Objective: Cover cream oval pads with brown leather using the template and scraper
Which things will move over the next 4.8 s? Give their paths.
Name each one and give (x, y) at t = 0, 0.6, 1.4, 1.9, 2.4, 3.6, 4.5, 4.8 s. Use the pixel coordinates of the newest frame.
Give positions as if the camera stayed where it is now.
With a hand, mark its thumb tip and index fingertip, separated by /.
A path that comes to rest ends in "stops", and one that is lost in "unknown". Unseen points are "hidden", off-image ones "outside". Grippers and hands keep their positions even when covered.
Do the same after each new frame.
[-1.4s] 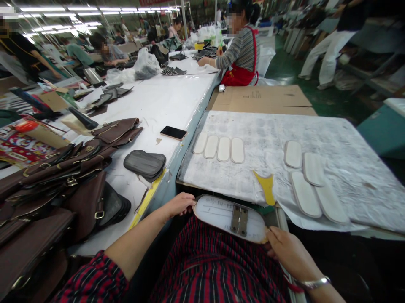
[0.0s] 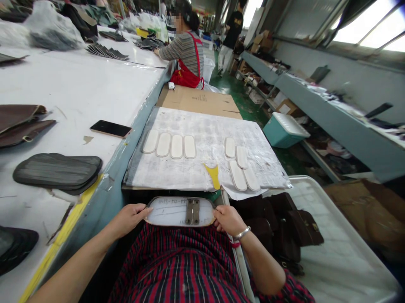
left hand: (152, 209)/(139, 218) (156, 215)/(143, 229) (161, 197)/(155, 206) (158, 212)/(151, 214) (158, 215)/(147, 230) (142, 213)/(143, 217) (150, 207)/(143, 215) (152, 208)/(143, 216)
right hand: (214, 211)/(216, 221) (209, 218)/(213, 232) (208, 199)/(210, 208) (213, 206)/(213, 220) unknown

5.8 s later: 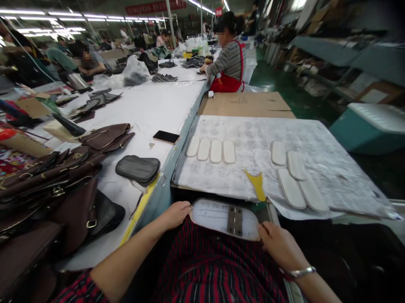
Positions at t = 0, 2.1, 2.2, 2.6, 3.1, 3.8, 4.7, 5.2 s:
cream oval pad: (291, 188) hidden (300, 196) (238, 222) (229, 222) stops

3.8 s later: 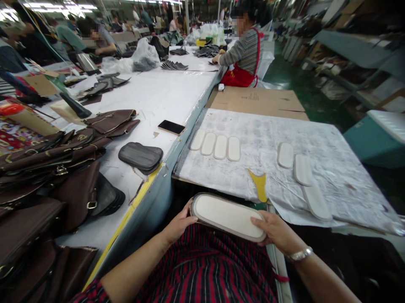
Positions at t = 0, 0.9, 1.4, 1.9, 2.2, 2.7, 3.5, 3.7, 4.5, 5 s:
translucent oval template with metal hinge and brown rim: (227, 216) (224, 217) (224, 219) (224, 217) (219, 214) (218, 214) (218, 210) (219, 211) (219, 215) (217, 216)
left hand: (196, 218)/(196, 197) (200, 209)/(197, 196) (200, 211)/(200, 201) (199, 212)/(195, 193) (227, 239)/(236, 221) (234, 251)/(253, 227) (240, 245)/(252, 221) (241, 247)/(253, 222) (240, 253)/(254, 227) (236, 256)/(253, 228)
right hand: (249, 217)/(247, 218) (244, 219)/(246, 221) (244, 220)/(245, 222) (244, 218)/(247, 223) (244, 217)/(246, 220) (274, 213)/(262, 218) (253, 233)/(254, 245) (251, 235)/(250, 239) (269, 226)/(263, 231) (262, 227)/(255, 228)

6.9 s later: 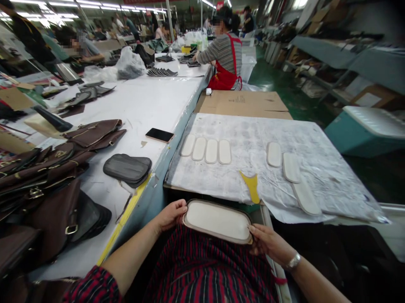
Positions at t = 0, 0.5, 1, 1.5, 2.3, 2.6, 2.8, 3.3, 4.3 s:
translucent oval template with metal hinge and brown rim: (217, 221) (214, 221) (216, 222) (220, 231) (217, 230) (216, 228) (216, 229) (216, 224) (216, 223)
cream oval pad: (217, 221) (214, 220) (218, 223) (222, 232) (217, 228) (216, 226) (216, 228) (216, 224) (216, 222)
left hand: (190, 207)/(184, 209) (193, 208)/(194, 192) (231, 213)/(244, 212) (229, 222)/(237, 212) (205, 220)/(215, 208) (197, 216)/(206, 205) (193, 217)/(202, 206) (195, 222)/(203, 206) (227, 249)/(230, 240)
right hand: (249, 226)/(252, 236) (258, 217)/(254, 226) (241, 204)/(231, 211) (241, 217)/(229, 215) (218, 209)/(210, 211) (212, 208)/(204, 211) (205, 207)/(199, 210) (210, 205)/(205, 205) (246, 246)/(247, 249)

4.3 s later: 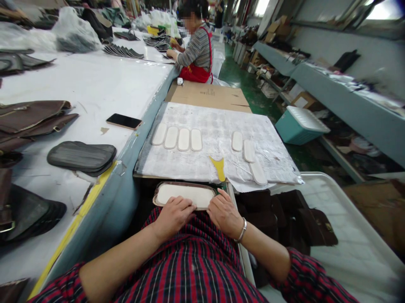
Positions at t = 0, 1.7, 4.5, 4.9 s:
yellow forked scraper: (219, 167) (219, 167) hidden (225, 192)
left hand: (194, 215)/(197, 208) (162, 205)/(151, 183) (196, 210)/(198, 184) (202, 213)/(203, 183)
right hand: (209, 210)/(210, 212) (179, 205)/(180, 201) unknown

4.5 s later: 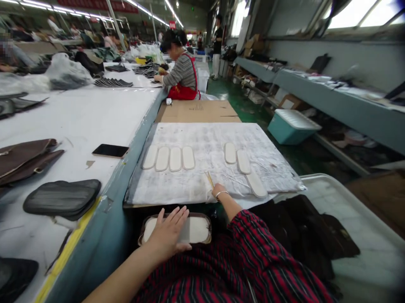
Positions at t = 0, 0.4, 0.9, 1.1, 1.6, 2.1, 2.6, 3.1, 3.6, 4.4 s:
yellow forked scraper: hidden (222, 215) (216, 224) (216, 224) (214, 223) (220, 234) (214, 231) (217, 232) (208, 229) (185, 211)
left hand: (189, 247)/(189, 213) (195, 251)/(195, 211) (201, 254)/(200, 212) (200, 251)/(200, 208) (201, 250)/(200, 208) (197, 252)/(201, 209) (202, 259)/(203, 208) (200, 265)/(200, 208) (186, 250)/(183, 205) (135, 237)/(148, 215)

